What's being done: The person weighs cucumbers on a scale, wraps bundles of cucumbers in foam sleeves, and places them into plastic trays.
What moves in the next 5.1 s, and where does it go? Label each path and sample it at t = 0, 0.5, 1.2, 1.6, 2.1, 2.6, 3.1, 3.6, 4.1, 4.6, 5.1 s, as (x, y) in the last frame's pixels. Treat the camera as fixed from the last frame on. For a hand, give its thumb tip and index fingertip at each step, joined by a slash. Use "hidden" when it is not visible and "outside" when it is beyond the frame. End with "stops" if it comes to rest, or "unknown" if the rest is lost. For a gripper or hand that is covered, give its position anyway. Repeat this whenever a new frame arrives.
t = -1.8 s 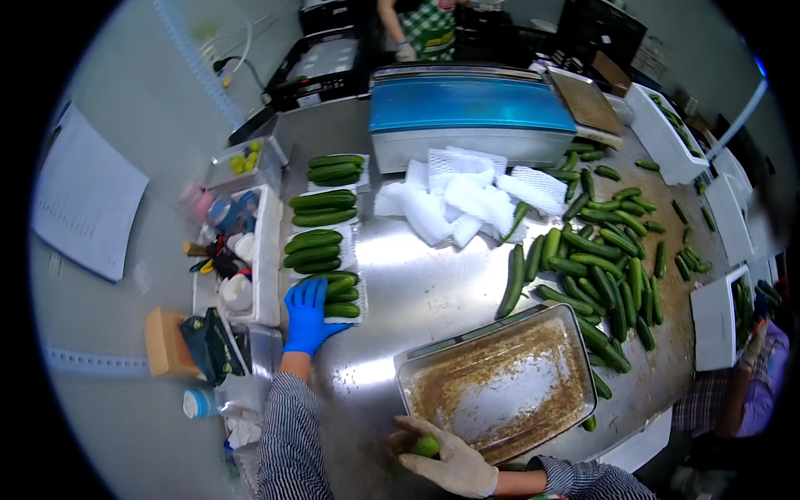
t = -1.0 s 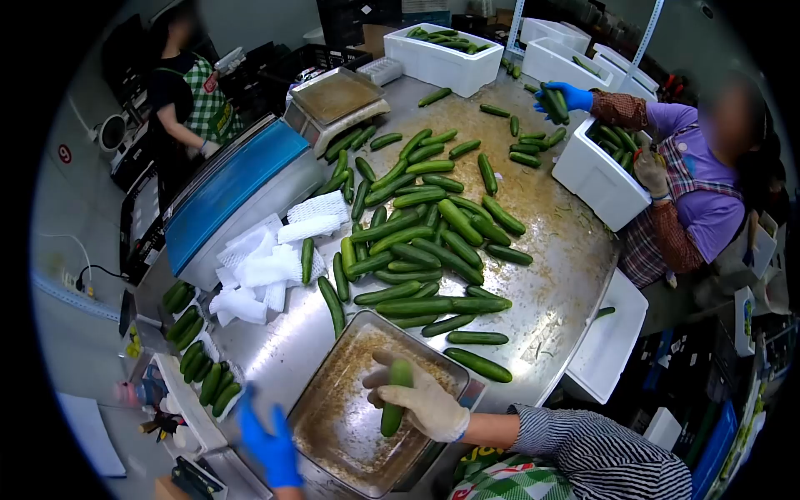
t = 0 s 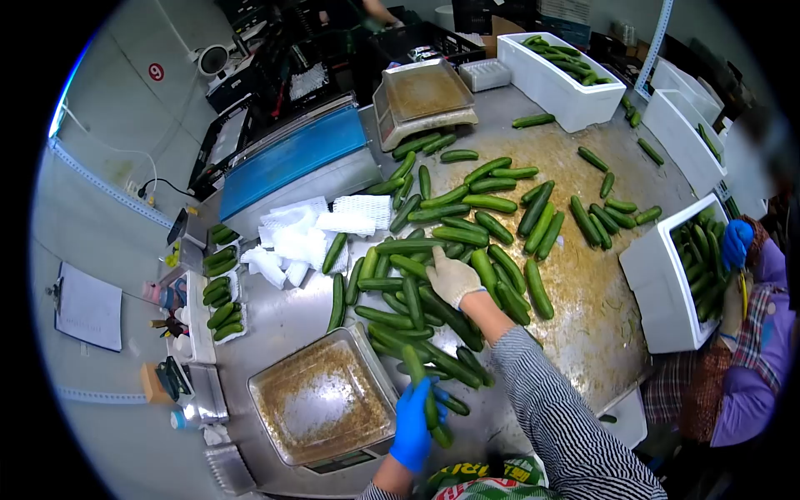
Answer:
straight green cucumber: (421, 385) (405, 351) (400, 382) (370, 418) (325, 416) (310, 398) (310, 398) (310, 398) (294, 414) (471, 307) hidden
curved light green cucumber: (412, 266) (410, 315) (407, 388) (369, 413) (316, 403) stops
long dark green cucumber: (410, 246) (408, 235) (408, 353) (356, 377) (322, 381) stops
curved dark green cucumber: (338, 302) (338, 302) (338, 302) (338, 313) (329, 306) (330, 370) stops
thick green cucumber: (431, 421) (431, 421) (431, 421) (431, 421) (431, 421) (431, 421) (431, 421) (431, 421) (431, 421) (431, 421) (437, 401)
left hand: (422, 381)/(436, 381) (409, 335)/(416, 334) (413, 394)/(418, 369) (371, 420)/(371, 404) (304, 409)/(298, 402) (278, 439)/(267, 430) (230, 474)/(229, 473) (231, 476)/(229, 475) (204, 475)/(205, 476) (235, 464)/(243, 471) (252, 457)/(260, 469)
right hand: (428, 273)/(438, 249) (420, 259)/(431, 236) (410, 375)/(409, 329) (333, 300)/(323, 290) (328, 331)/(324, 307) (372, 416)/(367, 400) (395, 452)/(393, 438) (327, 470)/(327, 454) (283, 448)/(284, 426) (447, 371)/(452, 342) (458, 418)/(450, 405)

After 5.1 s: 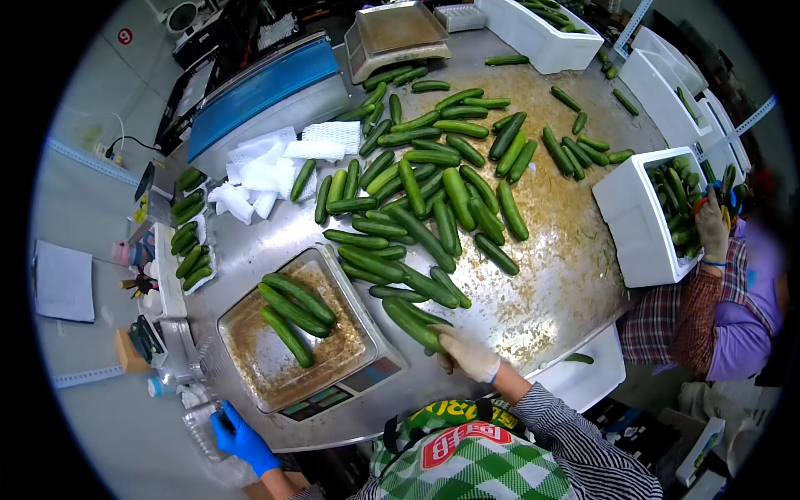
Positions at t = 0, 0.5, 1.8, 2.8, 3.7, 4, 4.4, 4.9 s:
thick green cucumber: (414, 325) (422, 262) (409, 262) hidden hidden hidden hidden hidden
dark green cucumber: (556, 151) (556, 151) (553, 149) (280, 353) stops
clear plastic tray: (210, 429) (225, 404) hidden (231, 431) (200, 433) (221, 404) (198, 398) (312, 283)
white foam net sleeve: (331, 135) (331, 135) (331, 135) (331, 135) (331, 135) (331, 135) (334, 138) (308, 303)
left hand: (224, 403)/(234, 418) (237, 421)/(245, 434) (239, 371)/(236, 379) (236, 443)/(241, 455) (214, 451)/(221, 464) (225, 431)/(230, 444) (199, 418)/(204, 423) (292, 338)/(305, 334)
right hand: (437, 338)/(427, 328) (447, 280)/(440, 271) (555, 167)/(561, 164) (281, 374)/(286, 357) (374, 343)/(374, 338) (335, 256)/(337, 242) (319, 156)/(323, 149) (328, 345)/(327, 323)

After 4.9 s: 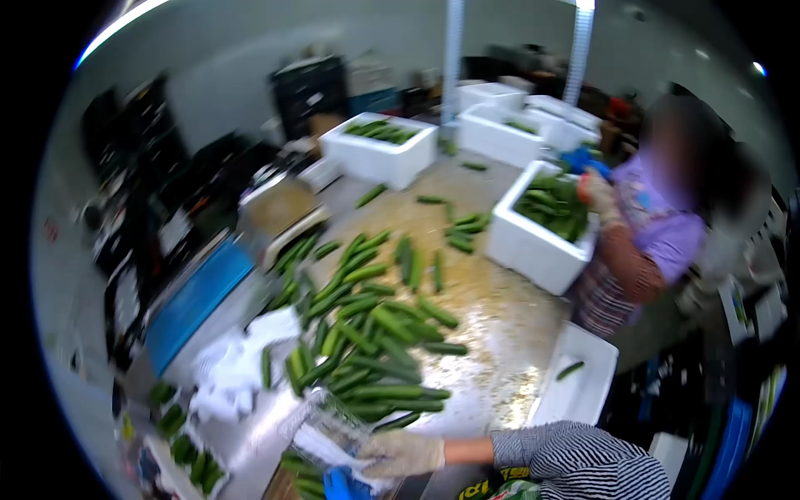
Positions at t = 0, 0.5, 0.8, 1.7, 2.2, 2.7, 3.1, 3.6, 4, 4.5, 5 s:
curved light green cucumber: (323, 488) (323, 488) (323, 488) (323, 488) (323, 488) (323, 488) (323, 488) (311, 490) outside outside outside
long dark green cucumber: (316, 468) (316, 468) (316, 468) (316, 468) (316, 468) (316, 468) (316, 468) (316, 468) (316, 468) (320, 481) (299, 491)
curved dark green cucumber: (318, 454) (318, 454) (318, 454) (318, 454) (318, 454) (318, 454) (307, 460) (308, 474) (304, 461) (317, 458) (317, 458)
clear plastic tray: (328, 431) (425, 442) (428, 477) (405, 490) outside outside outside outside stops
white foam net sleeve: (331, 450) (385, 456) (426, 472) (404, 473) outside outside outside outside stops
left hand: (337, 475)/(344, 469) (430, 493)/(432, 485) outside outside outside outside outside outside stops
right hand: (366, 467)/(355, 453) (431, 484)/(414, 467) (469, 458)/(459, 445) outside outside outside (327, 486)/(318, 471) outside/(330, 496) (327, 474)/(314, 452) (338, 497)/(327, 484) outside/(302, 496)

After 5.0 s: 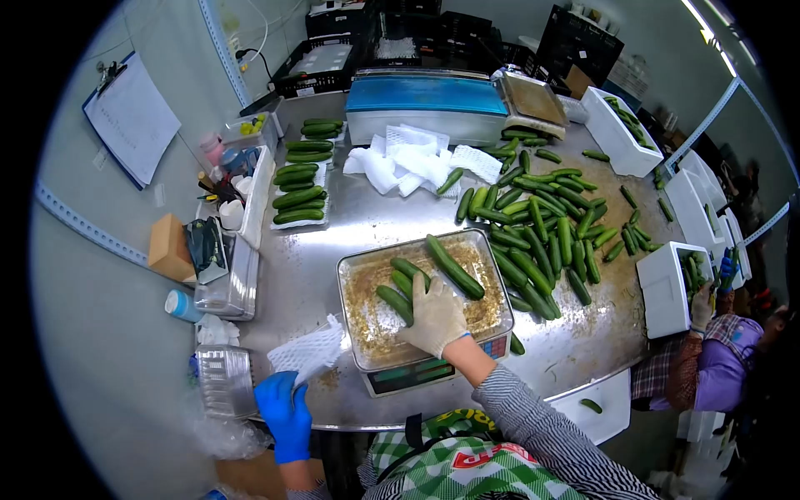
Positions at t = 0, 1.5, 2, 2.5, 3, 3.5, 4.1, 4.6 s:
curved light green cucumber: (406, 286) (413, 321) (411, 311) (410, 311) (414, 313) (414, 316) hidden hidden
long dark green cucumber: (414, 274) (407, 300) (407, 293) (413, 294) (411, 296) (412, 293) (417, 293) (420, 292)
curved dark green cucumber: (454, 267) (454, 267) (454, 267) (454, 267) (450, 267) (410, 306) (391, 300) (422, 304)
dark green cucumber: (396, 304) (399, 323) (407, 316) (407, 326) (423, 324) (424, 323) (394, 320) (414, 323)
clear plastic tray: (309, 352) (409, 320) (412, 313) (413, 312) (417, 316) (416, 313) (399, 310) (420, 312)
white foam net sleeve: (308, 351) (413, 305) (416, 298) (414, 305) (417, 312) (417, 311) (399, 308) (419, 310)
left hand: (303, 389)/(294, 376) (385, 341)/(397, 328) (393, 337)/(395, 325) (391, 341)/(390, 336) (396, 335)/(376, 317) (364, 306)/(355, 288) (384, 311)/(378, 290) (393, 305)/(375, 287)
right hand: (406, 330)/(424, 276) (435, 312)/(445, 302) (428, 331)/(434, 305) (427, 347)/(426, 332) (474, 289)/(474, 267) (459, 304)/(463, 277) (402, 305)/(406, 285) (454, 301)/(466, 286)

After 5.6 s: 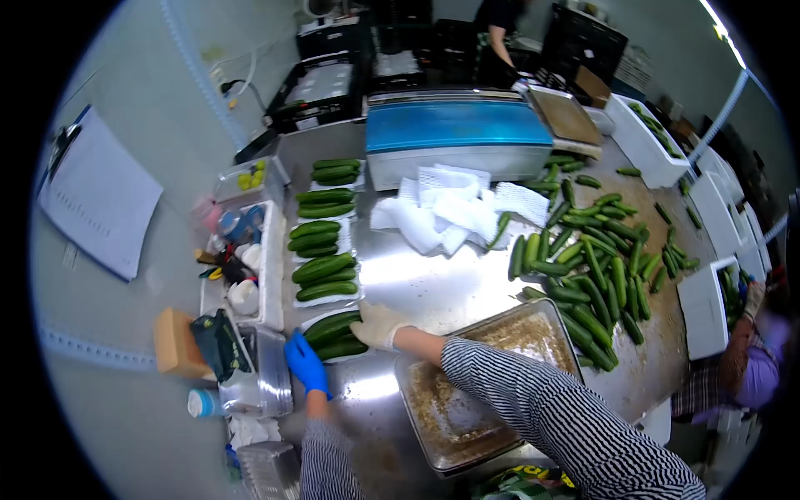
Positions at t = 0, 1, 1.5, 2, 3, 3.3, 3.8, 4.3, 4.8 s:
light green cucumber: hidden hidden hidden hidden (586, 276) (584, 295) (514, 387) (493, 413) (486, 423)
long dark green cucumber: hidden hidden hidden hidden (609, 247) (591, 287) (525, 374) (500, 400) (500, 410)
pair of green cucumbers: hidden (615, 204) (615, 204) (615, 204) (615, 204) (619, 202) (626, 195) (525, 366) (511, 383)
green cucumber: hidden hidden hidden (646, 225) (646, 225) (646, 225) (646, 225) (646, 225) (621, 207)
left hand: (299, 336)/(296, 330) (753, 412)/(753, 404) (709, 333)/(709, 330) (624, 288)/(623, 293) (602, 262)/(588, 258) (600, 279)/(587, 274) (535, 363)/(509, 361) (513, 397)/(478, 396) (481, 426)/(447, 430)
right hand: (356, 321)/(364, 309) (635, 370)/(625, 367) (634, 268)/(637, 253) (612, 243)/(608, 237) (621, 246)/(615, 243) (618, 207)/(613, 191) (629, 202)/(631, 187) (583, 332)/(568, 308) (625, 216)/(628, 212)

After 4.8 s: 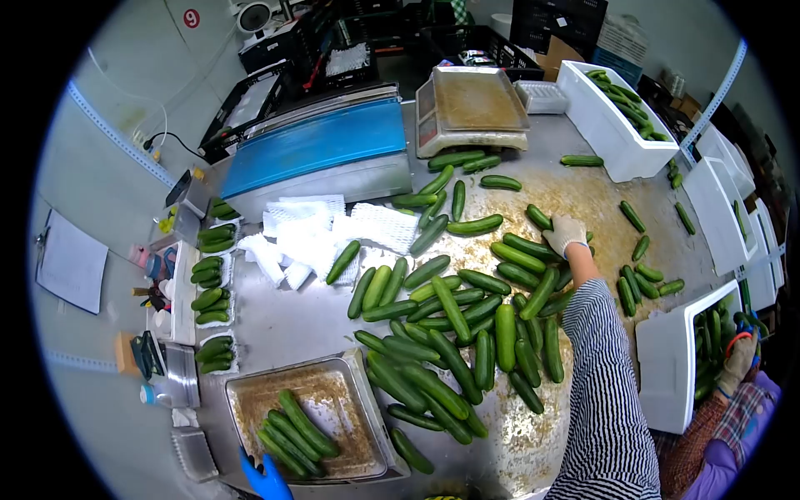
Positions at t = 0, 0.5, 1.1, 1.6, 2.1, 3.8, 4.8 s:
green cucumber: (541, 219) (460, 368) outside outside outside hidden hidden
plump light green cucumber: hidden hidden hidden hidden hidden (555, 353) outside
clear plastic tray: (195, 452) (195, 452) (195, 452) (190, 450) (196, 443) hidden outside
left hand: (263, 454)/(242, 447) (249, 466)/(238, 456) (229, 482)/(223, 475) (192, 456)/(192, 456) (194, 448)/(191, 446) (227, 480)/(223, 472) outside/(328, 485)
right hand: (547, 231)/(557, 223) (475, 380)/(475, 374) outside outside outside (553, 373)/(566, 367) (396, 498)/outside

